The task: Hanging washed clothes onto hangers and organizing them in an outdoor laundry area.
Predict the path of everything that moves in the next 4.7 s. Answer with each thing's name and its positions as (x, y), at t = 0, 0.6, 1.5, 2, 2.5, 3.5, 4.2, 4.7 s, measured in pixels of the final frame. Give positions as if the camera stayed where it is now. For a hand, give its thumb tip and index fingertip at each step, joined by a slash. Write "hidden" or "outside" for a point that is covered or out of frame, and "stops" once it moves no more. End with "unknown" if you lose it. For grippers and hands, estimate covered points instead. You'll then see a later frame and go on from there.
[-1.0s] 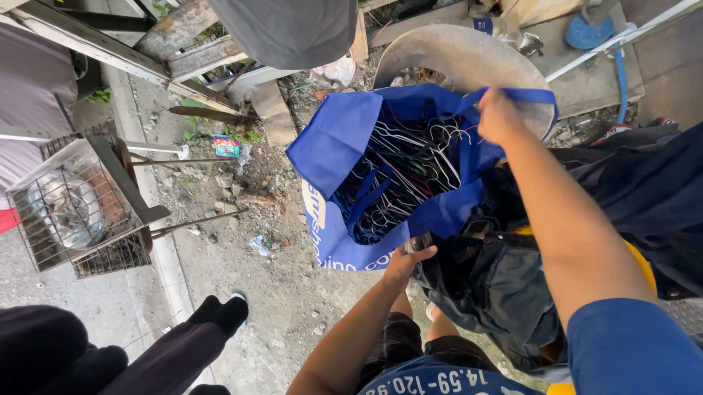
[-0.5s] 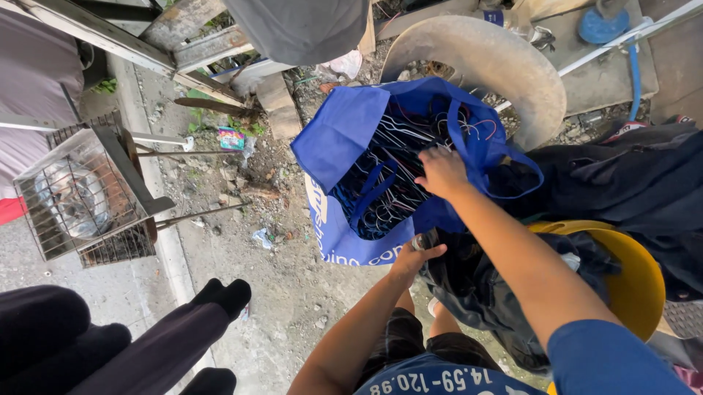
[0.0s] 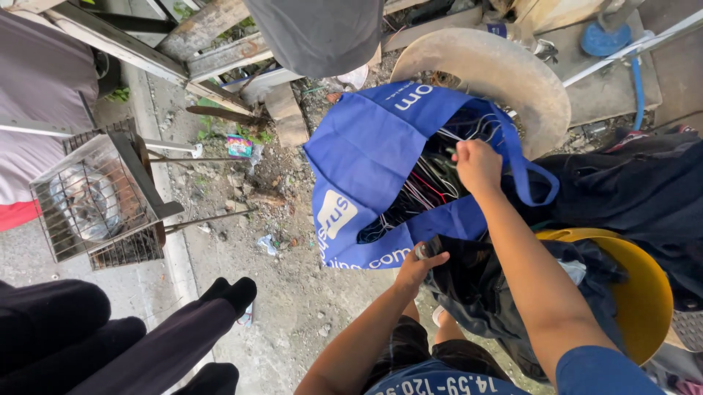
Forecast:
blue tote bag of hangers: (401, 173) (398, 175) (407, 182) (393, 183) (397, 186) (419, 202) stops
dark grey garment: (500, 296) (526, 297) (526, 297) (526, 297) (526, 297) (526, 297) (526, 297) (538, 289)
black clothes hanger: hidden hidden hidden hidden hidden (528, 204) (500, 264) (696, 357)
left hand: (447, 254)/(441, 246) (353, 239)/(303, 261) (381, 200)/(386, 194) (369, 212)/(320, 208) (333, 193)/(315, 176) (435, 163)/(411, 151) (374, 195)/(389, 193) (530, 265)/(497, 240)
right hand: (458, 142)/(459, 155) (413, 231)/(416, 212) (461, 197)/(480, 178) (458, 183)/(467, 176) (422, 194)/(427, 170) (525, 160)/(519, 158) (497, 234)/(493, 245) outside

